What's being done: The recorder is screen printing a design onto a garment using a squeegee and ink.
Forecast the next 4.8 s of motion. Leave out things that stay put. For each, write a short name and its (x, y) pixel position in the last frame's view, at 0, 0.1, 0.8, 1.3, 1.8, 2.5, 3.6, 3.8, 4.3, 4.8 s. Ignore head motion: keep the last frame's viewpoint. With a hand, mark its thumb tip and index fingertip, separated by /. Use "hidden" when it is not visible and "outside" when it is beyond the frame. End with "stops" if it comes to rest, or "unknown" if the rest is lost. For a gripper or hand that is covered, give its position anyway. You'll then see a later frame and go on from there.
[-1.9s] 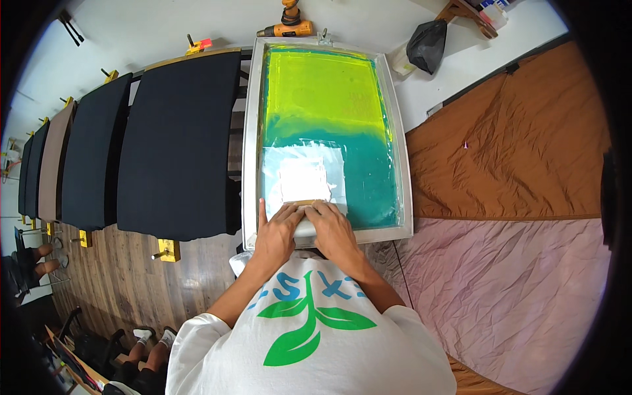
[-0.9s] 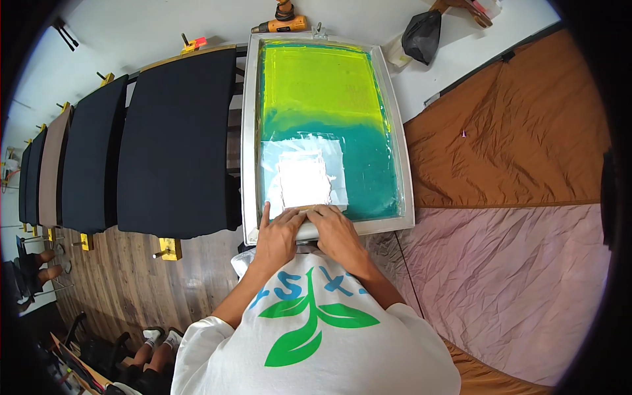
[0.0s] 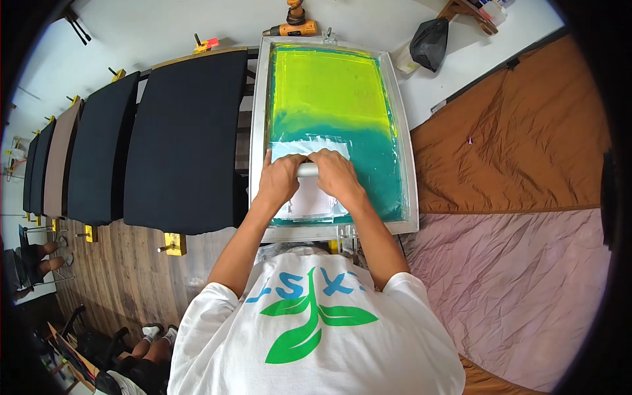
squeegee with metal handle and yellow blade: (307, 168) (309, 173) (313, 198) (309, 171) (312, 215) (312, 208) (314, 213) (309, 169) (311, 226) (307, 163)
left hand: (288, 175)/(305, 158) (288, 180)/(306, 162) (292, 203)/(306, 187) (292, 177)/(305, 164) (297, 223)/(309, 206) (294, 222)/(308, 198) (295, 219)/(307, 202) (293, 180)/(304, 167) (294, 234)/(306, 216) (290, 169)/(301, 160)
right hand: (328, 174)/(314, 162) (327, 178)/(313, 164) (330, 200)/(316, 186) (324, 176)/(313, 165) (328, 223)/(318, 205) (327, 217)/(318, 204) (330, 216)/(319, 203) (326, 177)/(315, 166) (324, 231)/(315, 217) (323, 170)/(312, 161)

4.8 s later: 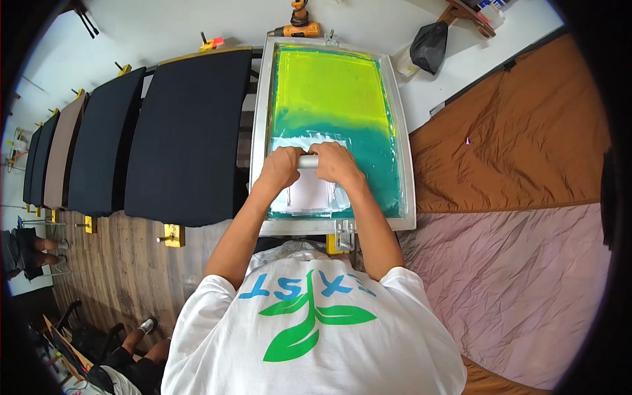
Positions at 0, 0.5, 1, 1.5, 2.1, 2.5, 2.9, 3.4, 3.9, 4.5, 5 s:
squeegee with metal handle and yellow blade: (308, 160) (310, 200) (311, 211) (311, 206) (309, 177) (312, 221) (311, 161) (311, 207) (315, 211) (308, 181) (308, 185)
left hand: (291, 166)/(302, 157) (293, 203)/(307, 189) (294, 214)/(304, 203) (292, 216)/(308, 195) (293, 182)/(308, 170) (293, 229)/(308, 209) (292, 169)/(305, 157) (293, 216)/(307, 196) (293, 218)/(308, 201) (290, 187)/(307, 168) (289, 196)/(306, 174)
right hand: (323, 167)/(312, 159) (325, 206)/(314, 189) (327, 214)/(317, 201) (325, 213)/(316, 200) (325, 184)/(316, 171) (327, 225)/(318, 213) (326, 167)/(316, 156) (326, 215)/(316, 200) (331, 218)/(319, 200) (320, 186)/(313, 175) (322, 192)/(313, 178)

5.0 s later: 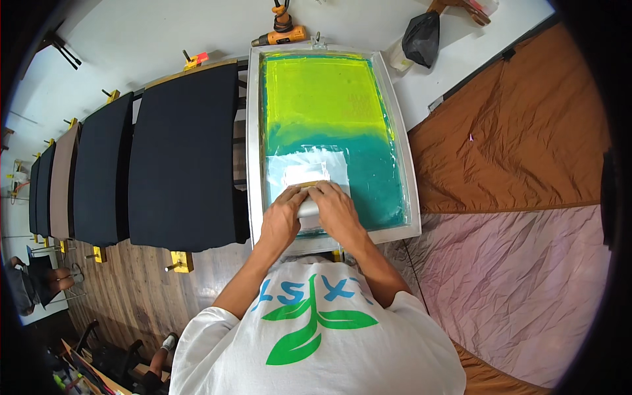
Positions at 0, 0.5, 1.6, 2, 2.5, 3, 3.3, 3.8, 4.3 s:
squeegee with metal handle and yellow blade: (308, 201) (310, 206) (312, 217) (311, 216) (312, 222) (313, 225) (314, 226) (316, 234) (316, 238)
left hand: (289, 215)/(305, 191) (292, 221)/(307, 196) (293, 228)/(308, 203) (292, 232)/(307, 206) (294, 234)/(308, 210) (296, 239)/(309, 215) (298, 243)/(312, 217) (299, 249)/(313, 223) (301, 252)/(314, 228)
right hand: (323, 207)/(312, 193) (327, 213)/(314, 198) (330, 219)/(316, 205) (328, 222)/(316, 207) (329, 227)/(316, 210) (327, 231)/(317, 218) (330, 231)/(319, 220) (333, 238)/(320, 224) (332, 244)/(320, 230)

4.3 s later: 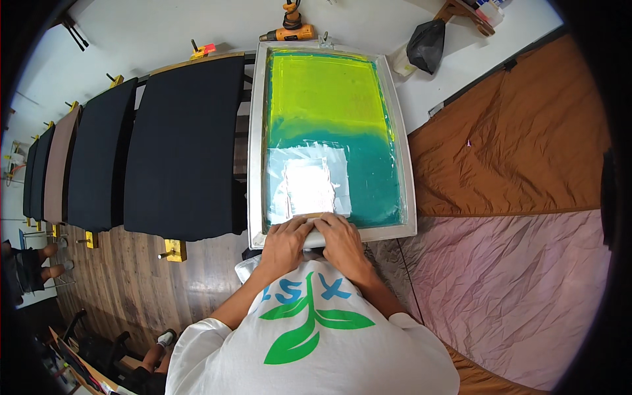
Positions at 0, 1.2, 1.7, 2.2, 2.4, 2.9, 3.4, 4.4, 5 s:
squeegee with metal handle and yellow blade: (313, 233) (311, 229) (309, 159) (313, 189) (314, 205) (316, 222) (311, 216) (317, 211) (316, 231)
left hand: (297, 246)/(312, 223) (292, 238)/(307, 217) (292, 165)/(301, 156) (294, 193)/(307, 183) (296, 209)/(308, 198) (299, 227)/(305, 219) (295, 226)/(308, 206) (299, 219)/(311, 200) (297, 239)/(309, 220)
right hand: (329, 239)/(318, 224) (327, 234)/(314, 219) (326, 167)/(314, 158) (327, 193)/(316, 181) (328, 211)/(317, 195) (331, 227)/(320, 216) (327, 228)/(316, 207) (334, 215)/(319, 197) (331, 243)/(318, 220)

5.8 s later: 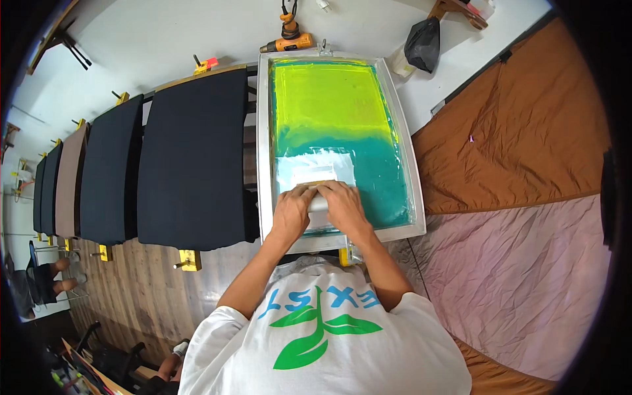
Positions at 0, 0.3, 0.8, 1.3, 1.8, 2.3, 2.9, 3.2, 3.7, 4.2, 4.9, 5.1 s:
squeegee with metal handle and yellow blade: (317, 198) (315, 198) (314, 201) (316, 204) (318, 210) (318, 210) (322, 221) (320, 222) (320, 229) (323, 234) (318, 183) (317, 174)
left hand: (300, 203)/(312, 185) (299, 207)/(311, 186) (298, 211)/(312, 190) (299, 214)/(312, 194) (301, 219)/(314, 198) (301, 225)/(315, 202) (305, 230)/(318, 209) (305, 236)/(317, 215) (304, 241)/(317, 220) (307, 248)/(319, 225) (301, 190)/(311, 178) (299, 181)/(312, 166)
right hand: (332, 198)/(320, 184) (326, 197)/(320, 190) (326, 201)/(320, 192) (328, 206)/(321, 198) (333, 212)/(321, 198) (333, 219)/(323, 201) (334, 222)/(326, 210) (336, 231)/(324, 213) (334, 233)/(325, 221) (337, 241)/(327, 229) (336, 188)/(320, 174) (335, 179)/(320, 166)

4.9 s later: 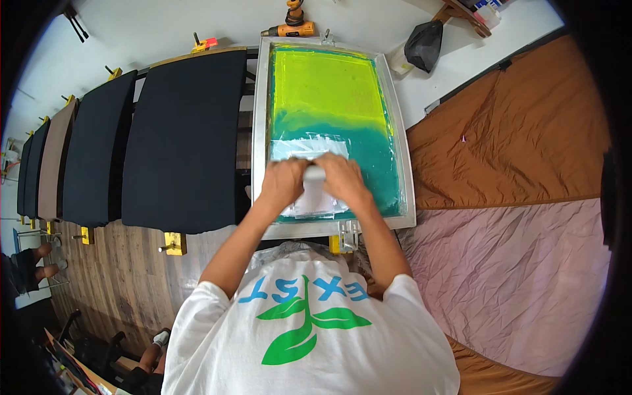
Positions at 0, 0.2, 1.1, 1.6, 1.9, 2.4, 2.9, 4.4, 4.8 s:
squeegee with metal handle and yellow blade: (314, 173) (313, 163) (315, 147) (315, 181) (317, 215) (311, 169) (315, 196) (306, 197) (307, 195)
left hand: (296, 178)/(308, 167) (295, 169)/(309, 155) (296, 152)/(303, 144) (297, 188)/(303, 180) (297, 220)/(309, 208) (297, 174)/(304, 166) (298, 198)/(305, 190) (293, 203)/(300, 192) (293, 201)/(304, 185)
right hand: (331, 179)/(317, 163) (330, 170)/(316, 156) (327, 154)/(318, 147) (329, 187)/(318, 176) (331, 218)/(321, 206) (327, 177)/(317, 167) (329, 197)/(319, 187) (322, 202)/(319, 194) (319, 197)/(313, 186)

